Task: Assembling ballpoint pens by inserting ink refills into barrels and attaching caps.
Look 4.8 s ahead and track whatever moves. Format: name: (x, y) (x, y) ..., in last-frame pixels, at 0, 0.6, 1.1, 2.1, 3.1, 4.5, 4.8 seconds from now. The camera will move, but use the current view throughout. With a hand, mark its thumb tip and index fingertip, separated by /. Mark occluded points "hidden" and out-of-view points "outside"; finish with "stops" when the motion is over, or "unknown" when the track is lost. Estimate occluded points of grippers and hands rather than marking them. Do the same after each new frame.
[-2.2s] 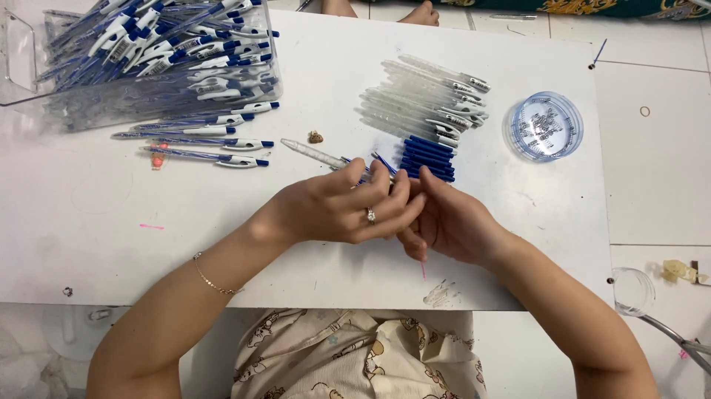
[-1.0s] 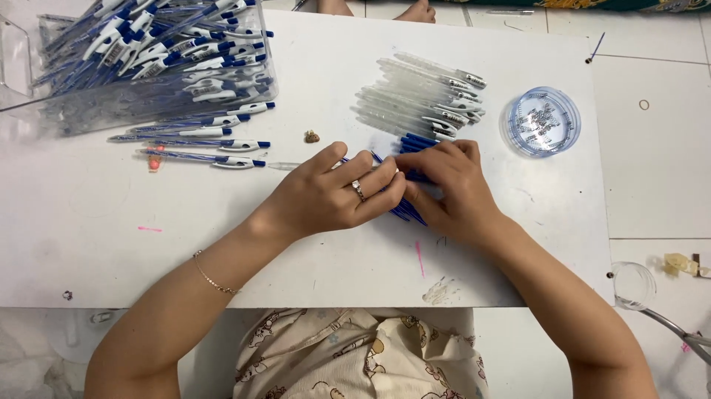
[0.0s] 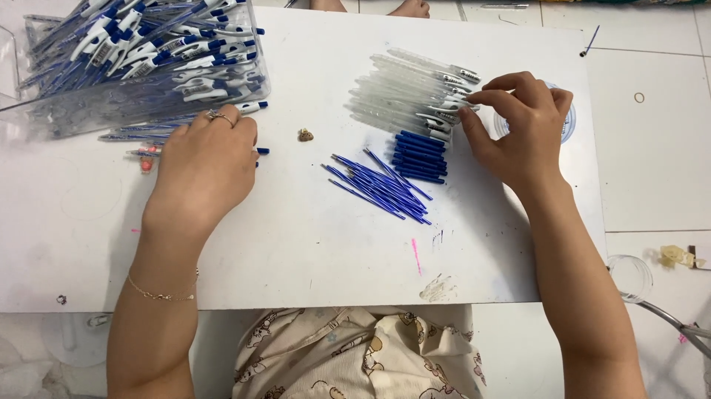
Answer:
ballpoint pen with white clip: (209, 145) (319, 162) (273, 124) (314, 159) (288, 138) (335, 159) (429, 68)
left hand: (247, 149)/(242, 140) (361, 158)/(371, 168) (301, 114)/(329, 111) (371, 170)/(369, 175) (336, 137)/(338, 148) (377, 168)/(390, 164) (257, 158)/(278, 146)
right hand: (464, 110)/(468, 103) (397, 174)/(394, 160) (448, 127)/(449, 125) (392, 192)/(396, 186) (416, 178)/(423, 176) (401, 179)/(393, 166) (478, 91)/(477, 85)

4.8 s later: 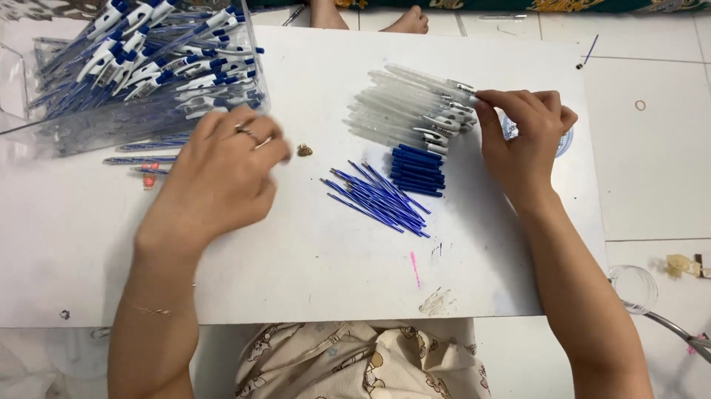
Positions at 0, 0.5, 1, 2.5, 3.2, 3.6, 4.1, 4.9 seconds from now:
ballpoint pen with white clip: (156, 172) (202, 177) (281, 186) (297, 191) (262, 173) (303, 196) (282, 169) (391, 145)
left hand: (260, 168)/(281, 157) (251, 179)/(262, 165) (339, 177)/(343, 175) (355, 172)/(354, 187) (331, 154)/(321, 171) (387, 203)/(373, 215) (364, 175)/(353, 187) (342, 139)/(338, 142)
right hand: (477, 102)/(475, 96) (474, 100)/(470, 90) (383, 200)/(381, 180) (421, 170)/(425, 160) (405, 200)/(411, 196) (394, 226)/(365, 207) (534, 115)/(531, 108) (434, 152)/(429, 145)

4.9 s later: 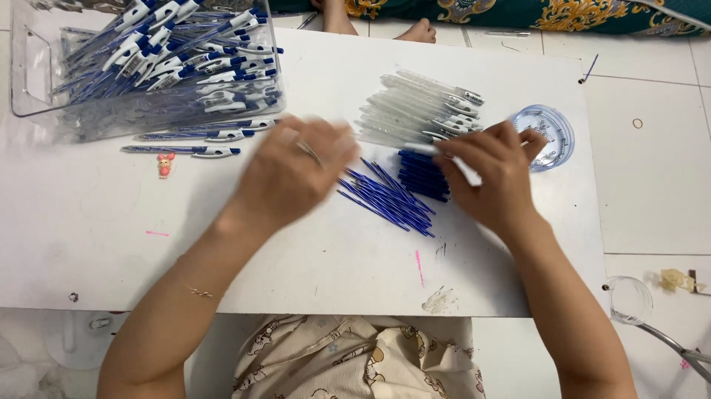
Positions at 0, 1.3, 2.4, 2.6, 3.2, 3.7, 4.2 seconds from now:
ballpoint pen with white clip: (196, 135) (346, 184) (316, 145) (341, 154) (256, 102) (325, 170) (315, 145)
blue pen cap: hidden (404, 189) (426, 155) hidden hidden hidden hidden
left hand: (351, 138)/(347, 141) (375, 180)/(383, 178) (359, 161)/(376, 164) (386, 176)/(390, 181) (325, 119)/(324, 125) (383, 176)/(391, 184) (378, 160)/(384, 163)
right hand: (439, 154)/(435, 147) (403, 185)/(405, 183) (437, 159)/(440, 152) (400, 193)/(402, 181) (423, 199)/(429, 201) (422, 184)/(390, 189) (468, 147)/(455, 130)

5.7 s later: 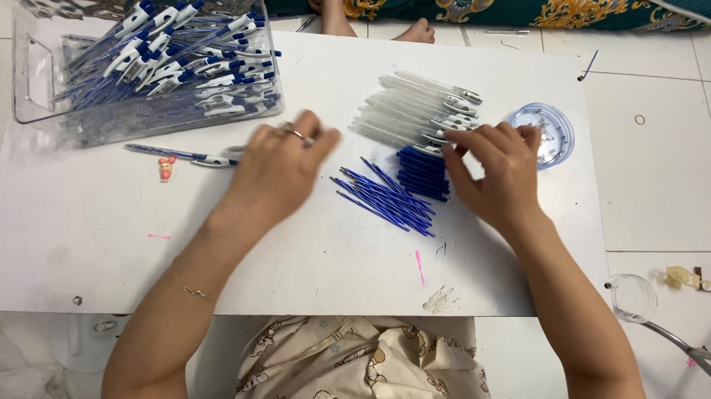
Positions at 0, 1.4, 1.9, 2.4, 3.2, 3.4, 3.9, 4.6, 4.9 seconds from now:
ballpoint pen with white clip: (278, 149) (304, 172) (310, 178) (290, 163) (317, 195) (326, 195) (308, 162) (351, 174) (408, 128)
left hand: (313, 145)/(332, 139) (370, 173)/(366, 184) (377, 184)/(376, 191) (365, 174)/(357, 184) (393, 204)/(387, 219) (410, 209)/(410, 224) (381, 177)/(386, 184) (388, 184)/(389, 173) (241, 143)/(252, 128)
right hand: (446, 141)/(444, 134) (425, 174)/(427, 171) (413, 193)/(415, 187) (409, 210)/(417, 217) (421, 192)/(386, 211) (415, 193)/(377, 205) (535, 114)/(531, 101) (425, 172)/(418, 173) (455, 130)/(453, 134)

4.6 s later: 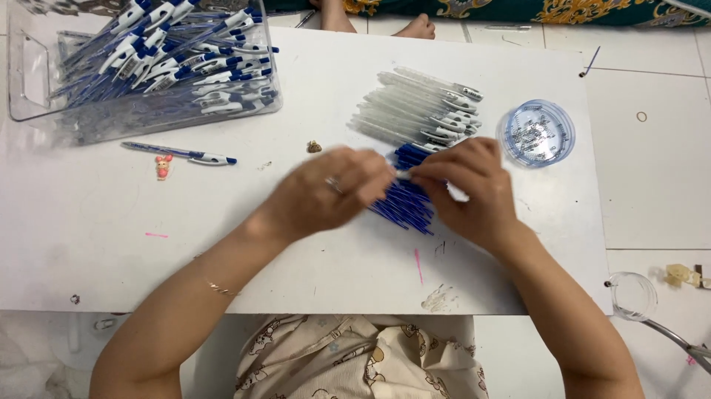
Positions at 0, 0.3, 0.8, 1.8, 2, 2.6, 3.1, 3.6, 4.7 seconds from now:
ballpoint pen with white clip: (350, 172) (403, 126) (392, 137) hidden hidden hidden hidden hidden hidden
ballpoint pen with white clip: (180, 153) (180, 153) (228, 151) (370, 210) (372, 224) (315, 174) (323, 182) (239, 130) (311, 156)
blue pen cap: hidden hidden hidden (415, 208) (422, 216) (430, 156) hidden hidden hidden
left hand: (387, 182)/(388, 171) (240, 141)/(250, 126) (254, 149)/(271, 134) (396, 218)/(397, 213) (400, 216)/(404, 226) (361, 167)/(368, 170) (391, 181)/(389, 189) (306, 108)/(316, 127) (368, 156)/(390, 154)
right hand: (423, 170)/(417, 171) (453, 129)/(452, 132) (432, 149)/(432, 148) (423, 200)/(424, 203) (436, 198)/(437, 209) (444, 160)/(448, 160) (402, 198)/(402, 190) (409, 213)/(429, 214) (468, 124)/(477, 108)

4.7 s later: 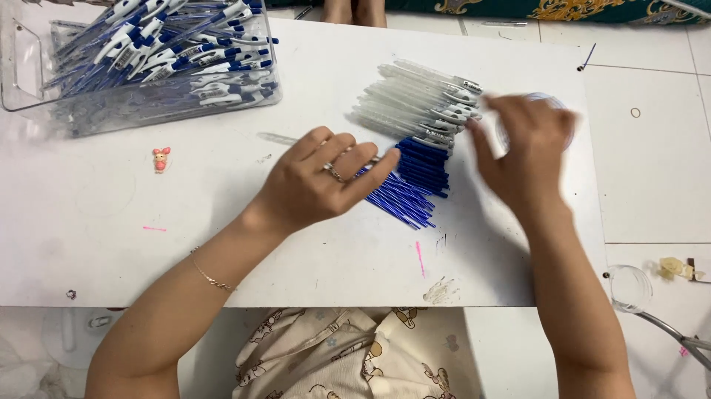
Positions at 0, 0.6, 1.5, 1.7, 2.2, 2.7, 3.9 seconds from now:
ballpoint pen with white clip: (317, 147) (412, 105) hidden hidden hidden hidden hidden
bunch of blue and white pens: (139, 44) (139, 44) (133, 44) (142, 39) (113, 7) (91, 39) (237, 188)
left hand: (371, 150)/(393, 148) (241, 60)/(252, 29) (172, 92)/(135, 4) (183, 75)/(151, 14) (133, 30)/(138, 7) (109, 22)/(119, 37) (305, 217)/(303, 166)
right hand: (471, 118)/(481, 102) (458, 115)/(457, 117) (448, 142)/(448, 139) (449, 141)/(449, 140) (449, 146)/(450, 143) (450, 141)/(448, 141) (451, 153)/(451, 152)

